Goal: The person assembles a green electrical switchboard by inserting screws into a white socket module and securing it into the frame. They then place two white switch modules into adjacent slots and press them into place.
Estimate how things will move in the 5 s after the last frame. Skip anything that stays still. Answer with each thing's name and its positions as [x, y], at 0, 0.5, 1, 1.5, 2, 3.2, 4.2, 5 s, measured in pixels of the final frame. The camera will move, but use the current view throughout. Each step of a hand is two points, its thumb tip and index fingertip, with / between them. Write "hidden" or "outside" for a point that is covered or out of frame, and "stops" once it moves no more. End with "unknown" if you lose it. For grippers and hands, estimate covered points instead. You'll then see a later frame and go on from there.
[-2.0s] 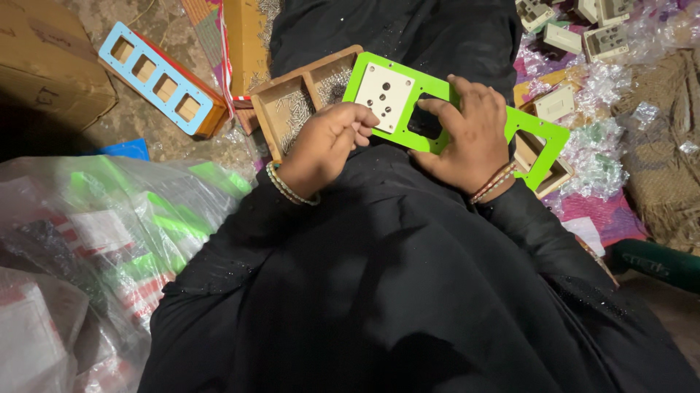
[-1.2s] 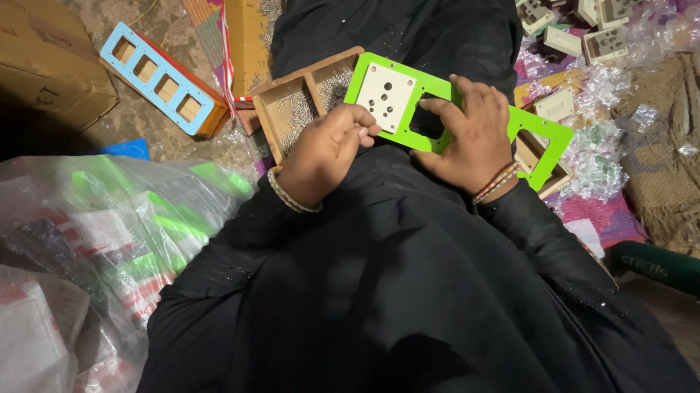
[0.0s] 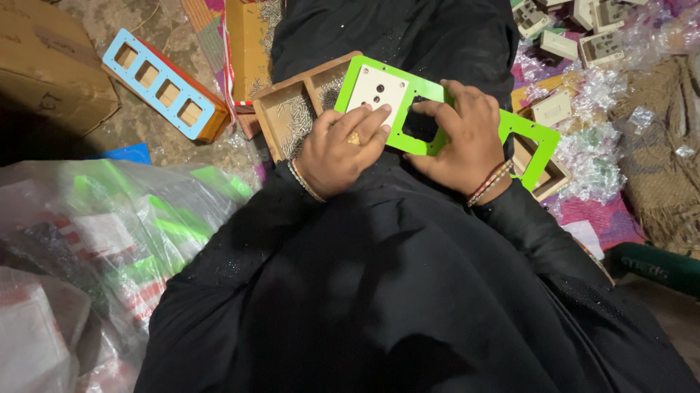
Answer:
green switchboard frame: [446, 122] [439, 109] [434, 111] [434, 113] [496, 59] [464, 128] [464, 138] [464, 136]
white socket module: [376, 99] [383, 90] [381, 98] [383, 99] [513, 17] [406, 76] hidden hidden
left hand: [376, 143]/[384, 126] [358, 119]/[343, 79] [338, 106]/[349, 85] [342, 107]/[353, 86] [321, 81]/[324, 62] [348, 117]/[353, 114] [416, 81]/[417, 73] [418, 79]/[418, 70]
right hand: [411, 153]/[419, 107] [412, 146]/[432, 97] [402, 160]/[403, 115] [404, 160]/[389, 131] [476, 88]/[512, 37] [483, 82]/[420, 85] [472, 93]/[425, 75] [471, 94]/[424, 76]

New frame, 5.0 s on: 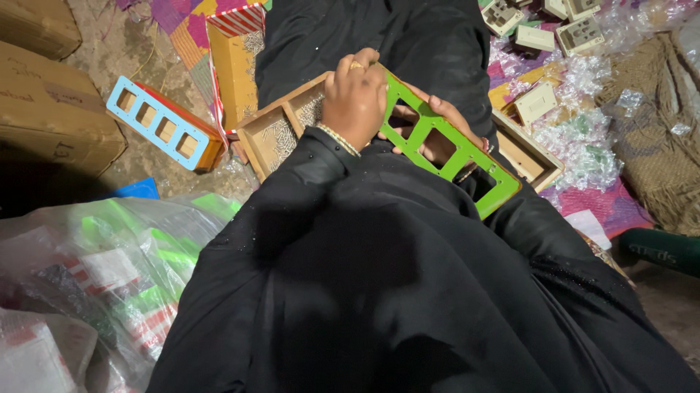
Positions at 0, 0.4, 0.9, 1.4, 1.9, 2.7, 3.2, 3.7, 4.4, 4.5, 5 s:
green switchboard frame: [433, 136] [430, 133] [432, 132] [436, 130] [433, 127] [437, 125] [437, 124] [443, 120] [439, 120] stops
white socket module: hidden hidden hidden [374, 87] [372, 87] [376, 82] [374, 80] [380, 75] stops
left hand: [383, 87]/[381, 78] [381, 97]/[384, 89] [377, 99]/[386, 88] [356, 91]/[359, 82] [334, 127]/[337, 124] [342, 138]/[345, 132] [337, 118]/[333, 117] [373, 109]/[370, 106] [381, 117]/[376, 106] stops
right hand: [432, 96]/[388, 83] [432, 93]/[390, 80] [435, 91]/[392, 80] [440, 90]/[395, 82] [445, 83]/[389, 90] [452, 82]/[403, 88] [452, 81]/[402, 87] [463, 77]/[415, 81] stops

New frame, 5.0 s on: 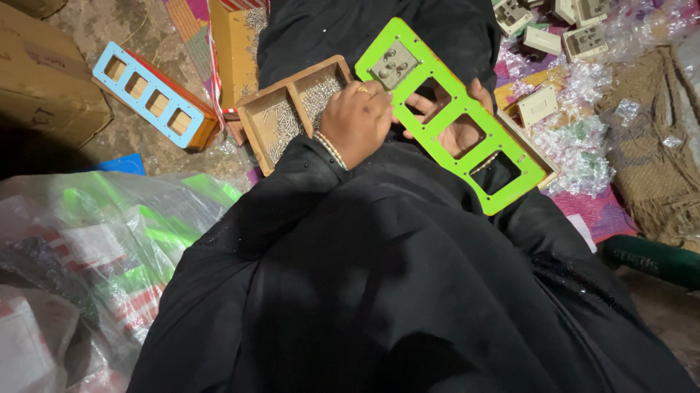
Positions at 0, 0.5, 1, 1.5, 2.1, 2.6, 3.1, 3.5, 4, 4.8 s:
left hand: [389, 109]/[388, 97] [389, 106]/[385, 99] [392, 101]/[381, 96] [385, 100]/[382, 87] [381, 100]/[381, 84] [383, 99]/[379, 85] [380, 99]/[379, 85] [384, 99]/[378, 88] [385, 101]/[378, 90] [370, 94]/[361, 85]

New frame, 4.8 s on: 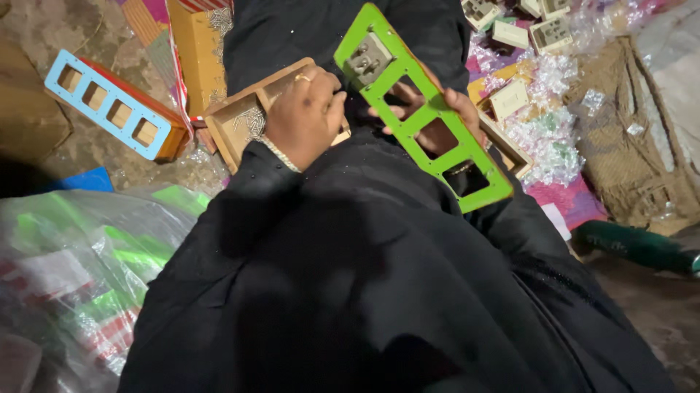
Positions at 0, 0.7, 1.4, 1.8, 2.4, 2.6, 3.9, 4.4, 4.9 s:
green switchboard frame: [422, 109] [373, 63] outside outside outside outside [362, 15] [355, 15] [362, 13]
white socket module: [369, 58] [324, 44] [283, 22] [284, 19] [287, 23] [289, 18] [305, 42] stops
white switch module: hidden hidden hidden hidden [502, 36] [520, 12] [378, 11] [345, 33] [345, 27]
left hand: [342, 95]/[332, 85] [313, 84]/[331, 9] [300, 45]/outside [304, 47]/outside [306, 52]/outside [307, 45]/outside [316, 74]/[304, 1] stops
right hand: [449, 90]/[395, 63] [365, 107]/[354, 79] [501, 33]/outside [509, 73]/[525, 73] [518, 37]/[516, 44] [539, 17]/[539, 19] [390, 32]/outside [353, 70]/[373, 19] [343, 67]/[373, 27]

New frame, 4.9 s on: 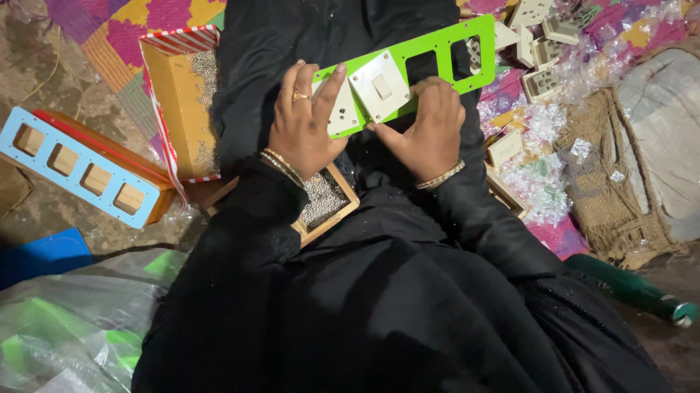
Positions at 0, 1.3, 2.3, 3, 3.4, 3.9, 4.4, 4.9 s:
green switchboard frame: [402, 76] [408, 74] [417, 80] [414, 86] [412, 86] [410, 88] [412, 89] [405, 88]
white switch module: [380, 86] [381, 83] [391, 89] [387, 97] stops
white switch module: [504, 147] [506, 145] [542, 85] [462, 77] [445, 66] [441, 91] [448, 88] [432, 82]
right hand: [374, 127]/[413, 91] [500, 153]/[525, 141] [578, 91]/[575, 74] [498, 86]/[511, 56] [462, 96]/[486, 62] [441, 120]/[472, 65] [438, 115]/[462, 65] [412, 101]/[449, 70]

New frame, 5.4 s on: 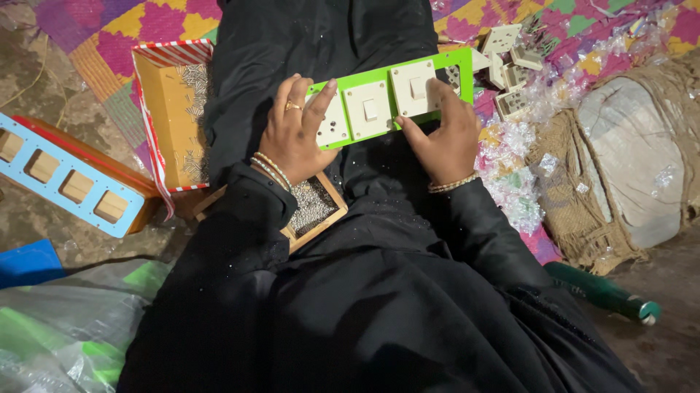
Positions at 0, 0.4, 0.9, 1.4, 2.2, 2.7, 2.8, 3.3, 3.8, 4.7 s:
green switchboard frame: [390, 99] [395, 99] [406, 124] [390, 138] [379, 149] stops
white socket module: [328, 119] [330, 115] [330, 117] [320, 125] [308, 131] stops
white switch module: [369, 109] [372, 108] [381, 123] [366, 137] [358, 141] [364, 156] [366, 153] [367, 154] [367, 153] [360, 143]
white switch module: [416, 88] [417, 98] [432, 126] [413, 145] [405, 162] stops
left hand: [336, 139]/[332, 80] [336, 136]/[335, 76] [339, 141]/[351, 84] [313, 150]/[344, 86] [385, 185]/[417, 141] [371, 189]/[399, 118] [369, 186]/[393, 116] [369, 180]/[389, 113] [374, 185]/[392, 119] [384, 186]/[393, 129]
right hand: [401, 122]/[433, 84] [398, 129]/[434, 78] [436, 159]/[466, 78] [424, 170]/[451, 112] [410, 180]/[446, 132] [410, 181]/[440, 139] [411, 180]/[441, 139] [409, 177]/[452, 133] stops

